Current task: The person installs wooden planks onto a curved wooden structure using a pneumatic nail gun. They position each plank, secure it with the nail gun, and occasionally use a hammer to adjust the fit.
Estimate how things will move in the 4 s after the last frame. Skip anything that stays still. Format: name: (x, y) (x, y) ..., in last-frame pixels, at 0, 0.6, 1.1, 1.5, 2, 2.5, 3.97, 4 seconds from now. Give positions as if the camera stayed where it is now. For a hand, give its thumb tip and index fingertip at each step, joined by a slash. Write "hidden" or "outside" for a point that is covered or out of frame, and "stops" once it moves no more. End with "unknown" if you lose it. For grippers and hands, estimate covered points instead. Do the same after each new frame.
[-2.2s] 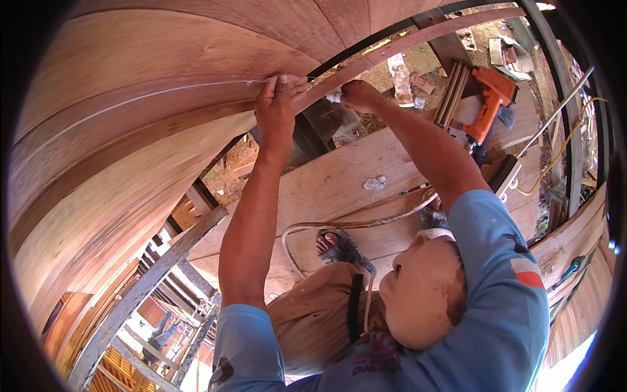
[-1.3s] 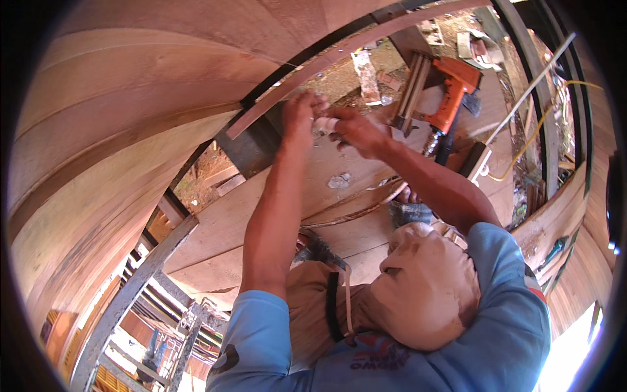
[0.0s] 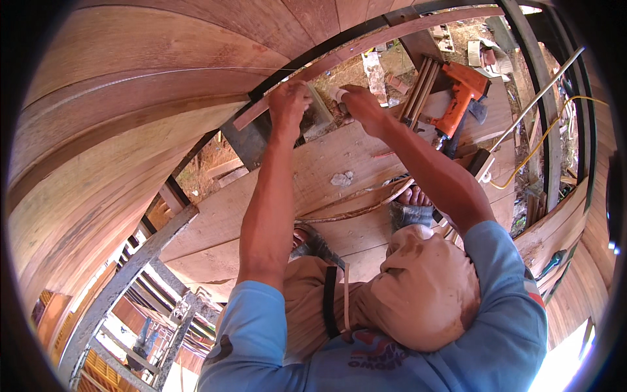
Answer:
black-handled hammer: (456, 137) (456, 137) (456, 137) (454, 140) (456, 140) (478, 149) (237, 168) (236, 170)
thin white string: (176, 71) (227, 34) (203, 41) (283, 69) (255, 79) (248, 77) hidden hidden
left hand: (303, 83)/(304, 84) (313, 95)/(312, 96) (307, 102)/(306, 102) (285, 101)/(281, 101) (265, 104)/(263, 104) (263, 109)/(260, 110) (257, 135)/(256, 141) (257, 135)/(255, 141)
right hand: (336, 96)/(332, 103) (317, 134)/(314, 131) (409, 126)/(406, 117) (449, 144)/(463, 134) (445, 142)/(469, 129) (473, 151)/(483, 142) (288, 145)/(274, 120) (287, 146)/(272, 122)

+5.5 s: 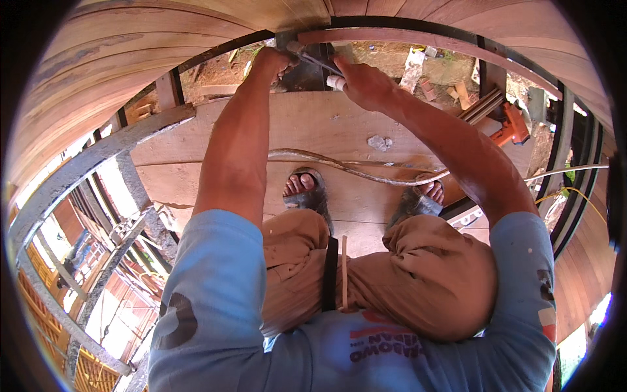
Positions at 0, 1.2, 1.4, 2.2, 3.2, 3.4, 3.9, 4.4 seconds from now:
black-handled hammer: (323, 65) (339, 75) (359, 109) (405, 145) (377, 152) stops
left hand: (299, 61)/(288, 69) (295, 65)/(287, 69) (284, 77)/(273, 80) (265, 140)/(261, 137) (305, 89)/(302, 84) (305, 95)/(303, 89) (322, 88)/(317, 82) (458, 150)/(459, 123)
right hand: (333, 80)/(337, 62) (344, 95)/(357, 81) (364, 122)/(370, 100) (403, 130)/(406, 121) (505, 205)/(503, 205) (498, 196)/(497, 194) (517, 210)/(515, 202) (535, 137)/(498, 117)

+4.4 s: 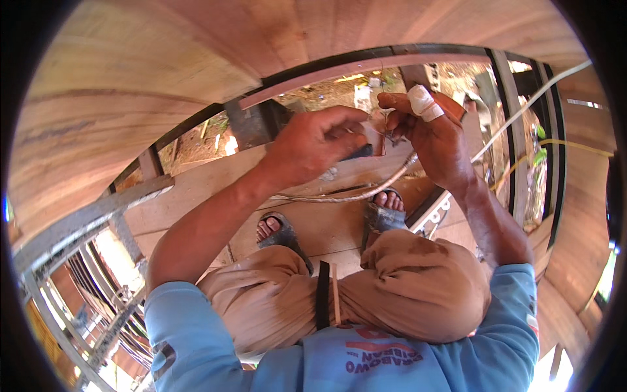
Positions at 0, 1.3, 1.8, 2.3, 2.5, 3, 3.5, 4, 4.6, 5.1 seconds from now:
thin white string: (328, 98) (251, 98) hidden hidden hidden hidden hidden hidden hidden (187, 73)
left hand: (359, 142)/(359, 122) (294, 143)/(291, 138) (309, 141)/(308, 124) (291, 128)/(288, 119) (287, 139)/(284, 134) (251, 122)/(249, 120) (253, 116)/(246, 117) (255, 110)/(248, 109) (266, 108)/(262, 109) (256, 92)/(250, 96)
right hand: (425, 95)/(387, 100) (299, 118)/(292, 107) (327, 110)/(320, 105) (321, 105)/(313, 115) (310, 119)/(306, 132) (314, 131)/(315, 135) (312, 132)/(315, 136) (313, 126)/(315, 129) (323, 117)/(324, 123) (323, 117)/(324, 124)

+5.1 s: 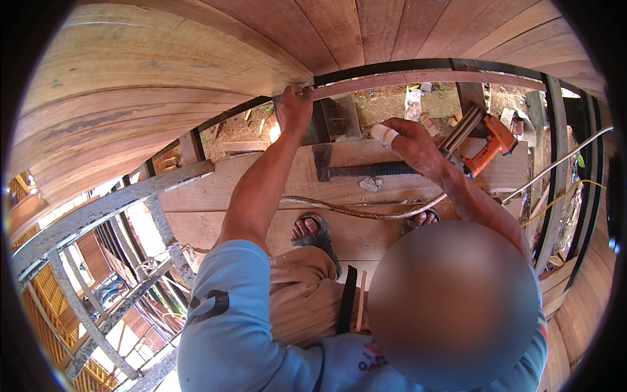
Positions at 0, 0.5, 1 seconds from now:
thin white string: (235, 61) (212, 43) (151, 71)
left hand: (308, 88)/(301, 91) (322, 88)/(331, 90) (315, 122)/(328, 122)
right hand: (378, 132)/(378, 136) (392, 115)/(376, 125) (375, 99)/(348, 119)

